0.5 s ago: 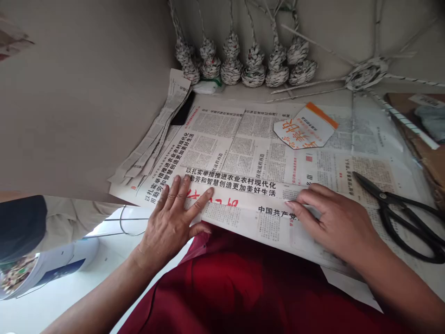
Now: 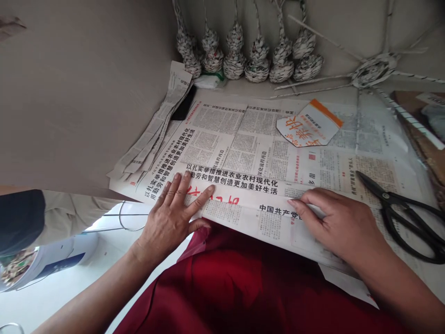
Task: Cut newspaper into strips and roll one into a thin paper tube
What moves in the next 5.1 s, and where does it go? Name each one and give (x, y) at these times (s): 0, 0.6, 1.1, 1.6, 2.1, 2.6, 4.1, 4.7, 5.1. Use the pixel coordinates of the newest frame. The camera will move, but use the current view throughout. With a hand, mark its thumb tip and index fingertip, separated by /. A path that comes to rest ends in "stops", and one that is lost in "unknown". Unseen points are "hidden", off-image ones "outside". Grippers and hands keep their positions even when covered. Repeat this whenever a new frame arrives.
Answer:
left hand: (207, 221)/(212, 188) (208, 223)/(213, 190) (209, 231)/(214, 191) (208, 229)/(216, 191) (208, 227)/(205, 183) (215, 231)/(205, 179) (239, 234)/(259, 203) (257, 241)/(272, 210) (253, 231)/(290, 221)
right hand: (295, 202)/(309, 213) (292, 204)/(309, 216) (291, 206)/(310, 215) (293, 215)/(312, 223) (295, 219)/(308, 217) (293, 216)/(308, 216) (295, 210)/(306, 215) (294, 211)/(305, 215) (297, 214)/(309, 217)

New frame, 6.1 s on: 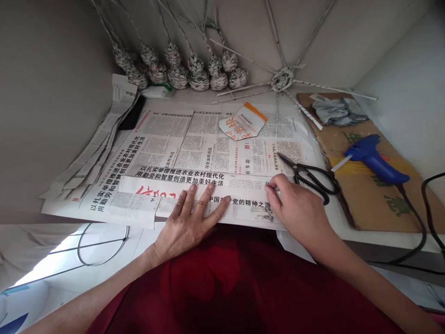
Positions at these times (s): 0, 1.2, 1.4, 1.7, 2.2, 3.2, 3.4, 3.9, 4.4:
left hand: (215, 223)/(229, 201) (216, 222)/(234, 202) (215, 220)/(233, 202) (214, 220)/(233, 202) (215, 221)/(232, 201) (182, 224)/(184, 194) (186, 226)/(187, 196) (182, 224)/(185, 195) (199, 229)/(188, 193)
right hand: (269, 188)/(273, 189) (266, 220)/(262, 203) (235, 245)/(228, 213) (243, 232)/(237, 205) (280, 230)/(283, 199) (239, 230)/(233, 204) (212, 236)/(210, 204) (227, 229)/(219, 202) (251, 230)/(242, 207)

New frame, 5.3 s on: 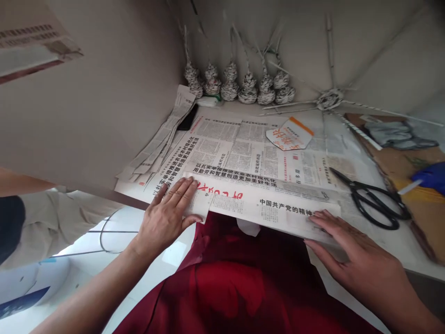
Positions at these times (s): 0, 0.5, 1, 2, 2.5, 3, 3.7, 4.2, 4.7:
folded newspaper sheet: (253, 201) (255, 201) (257, 200) (273, 198) (267, 196) (270, 197) (261, 191) (261, 207) (261, 206)
left hand: (202, 219)/(197, 182) (205, 209)/(208, 184) (235, 214)/(244, 205) (264, 207)/(255, 193) (267, 207)/(253, 183) (271, 211)/(265, 194) (275, 201)/(270, 187) (247, 227)/(256, 209) (234, 206)/(237, 202)
right hand: (313, 239)/(315, 217) (288, 233)/(286, 205) (315, 189)/(309, 182) (294, 191)/(300, 194) (290, 198)/(285, 203) (290, 203)/(286, 211) (290, 205)/(279, 199) (281, 217)/(270, 207) (284, 214)/(274, 208)

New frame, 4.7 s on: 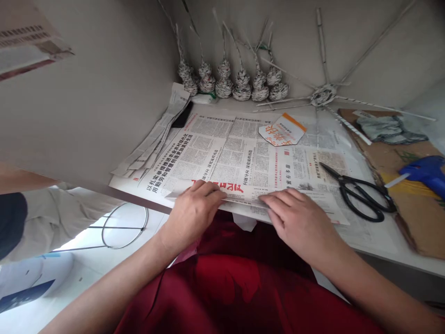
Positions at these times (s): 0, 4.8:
right hand: (270, 207)/(261, 202) (302, 189)/(309, 196)

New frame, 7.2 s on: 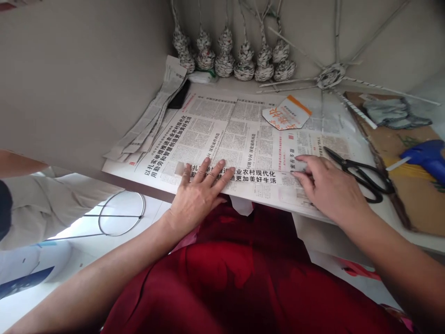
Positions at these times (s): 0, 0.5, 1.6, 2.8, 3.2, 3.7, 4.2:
left hand: (224, 199)/(235, 170) (229, 196)/(241, 171) (230, 195)/(241, 172) (197, 195)/(205, 166) (206, 195)/(205, 167) (204, 171)/(204, 161) (197, 170)/(204, 163)
right hand: (296, 172)/(298, 158) (256, 172)/(253, 165) (324, 181)/(318, 170) (286, 211)/(299, 173) (297, 186)/(297, 175) (299, 185)/(300, 172) (314, 185)/(305, 178)

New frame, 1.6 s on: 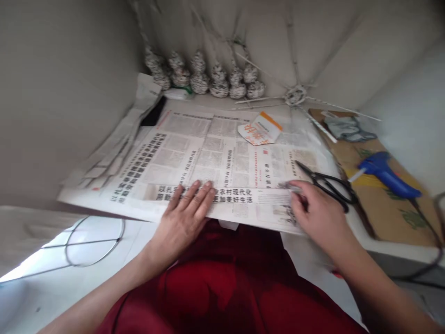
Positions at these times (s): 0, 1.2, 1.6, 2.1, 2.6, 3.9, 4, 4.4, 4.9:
folded newspaper sheet: (228, 202) (228, 202) (229, 202) (229, 202) (231, 204) (237, 202) stops
left hand: (209, 215)/(218, 191) (174, 217)/(181, 186) (179, 221)/(180, 188) (178, 193)/(179, 181) (170, 193)/(177, 186) (196, 201)/(209, 186) (209, 213)/(219, 188) (213, 218)/(225, 193) (210, 215)/(223, 193)
right hand: (297, 195)/(292, 184) (265, 228)/(274, 189) (273, 202)/(273, 191) (275, 201)/(276, 188) (288, 201)/(279, 194) (293, 195)/(285, 193) (293, 195)/(285, 193) (253, 220)/(251, 191) (246, 229)/(246, 198)

